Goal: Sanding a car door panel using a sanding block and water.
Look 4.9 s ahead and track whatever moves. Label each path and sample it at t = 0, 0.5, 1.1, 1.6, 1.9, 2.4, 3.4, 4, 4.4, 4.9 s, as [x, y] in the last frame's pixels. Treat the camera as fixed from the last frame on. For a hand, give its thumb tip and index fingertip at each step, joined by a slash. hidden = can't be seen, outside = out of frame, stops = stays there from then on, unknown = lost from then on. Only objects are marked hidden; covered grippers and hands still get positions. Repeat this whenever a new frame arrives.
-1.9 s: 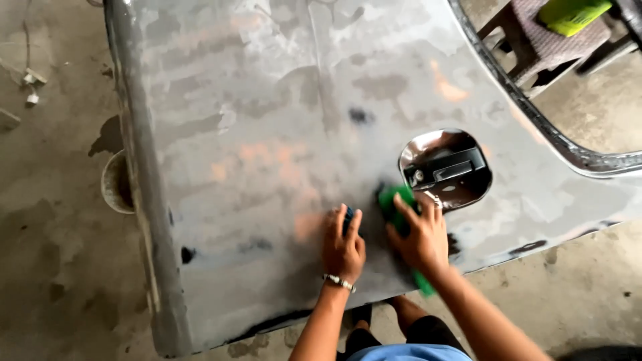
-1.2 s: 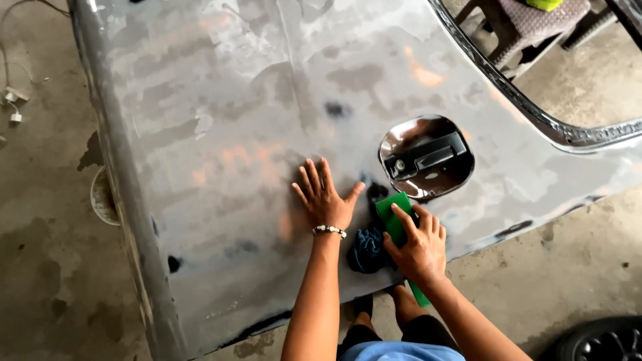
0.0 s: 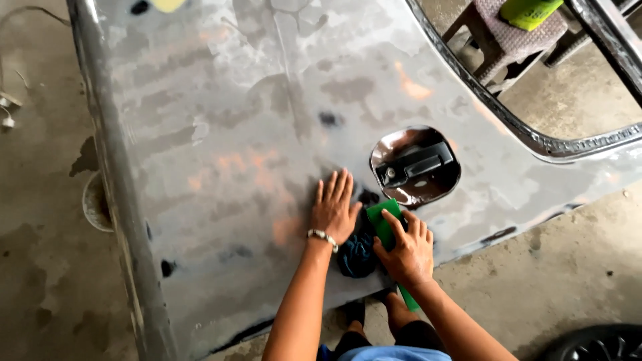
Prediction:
green sanding block: [397, 254] [402, 262] [502, 263] [519, 268] [547, 261] [552, 259] stops
left hand: [360, 205]/[353, 178] [389, 233]/[363, 203] [464, 247]/[453, 209] [479, 240]/[471, 206] [501, 237]/[488, 200] [509, 237]/[496, 201] [475, 253]/[445, 225] [509, 236]/[484, 202] [513, 207]/[497, 173] [520, 198]/[519, 170]
right hand: [377, 242]/[385, 211] [382, 247]/[390, 218] [482, 240]/[504, 217] [494, 245]/[512, 218] [524, 237]/[543, 211] [526, 235]/[545, 210] stops

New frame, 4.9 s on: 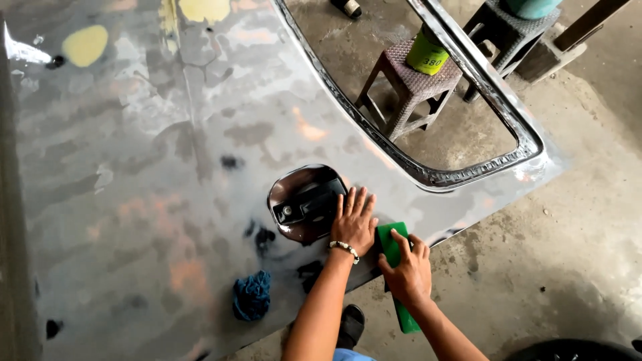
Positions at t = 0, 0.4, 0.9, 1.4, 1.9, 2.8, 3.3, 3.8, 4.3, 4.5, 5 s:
green sanding block: [401, 277] [408, 278] [399, 267] [380, 276] [387, 275] [397, 255] [368, 283] [333, 318] [332, 306] [366, 264] [333, 273]
left hand: [376, 219]/[373, 194] [362, 246]/[354, 216] [341, 273]/[329, 242] [339, 275]/[329, 246] [340, 274]/[330, 245] [336, 278]/[327, 249] [324, 270]/[321, 247] [265, 303]/[254, 275] [261, 303]/[254, 278] stops
right hand: [382, 258]/[394, 231] [387, 259]/[399, 231] [377, 253]/[383, 224] [354, 269]/[357, 238] [354, 270]/[363, 236] [367, 243]/[376, 215] [343, 264]/[355, 237] [317, 292]/[328, 262] [312, 282]/[323, 253] [345, 242]/[364, 221] [306, 260]/[322, 233]

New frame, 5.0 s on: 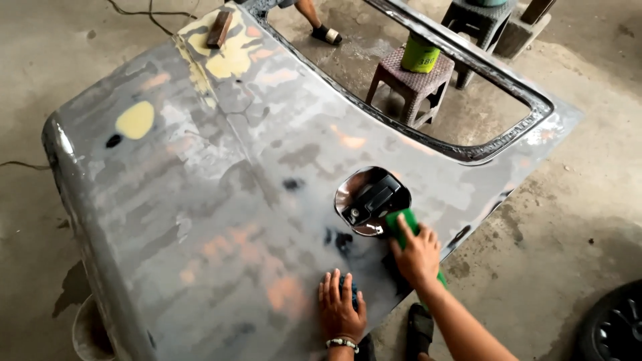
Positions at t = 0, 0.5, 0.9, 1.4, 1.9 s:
green sanding block: [416, 252] [396, 273] [392, 276] [399, 286] [409, 276]
right hand: [388, 248]/[395, 221] [368, 266]/[368, 238] [364, 269]/[361, 240] [372, 275]/[371, 246] [380, 264]/[383, 235]

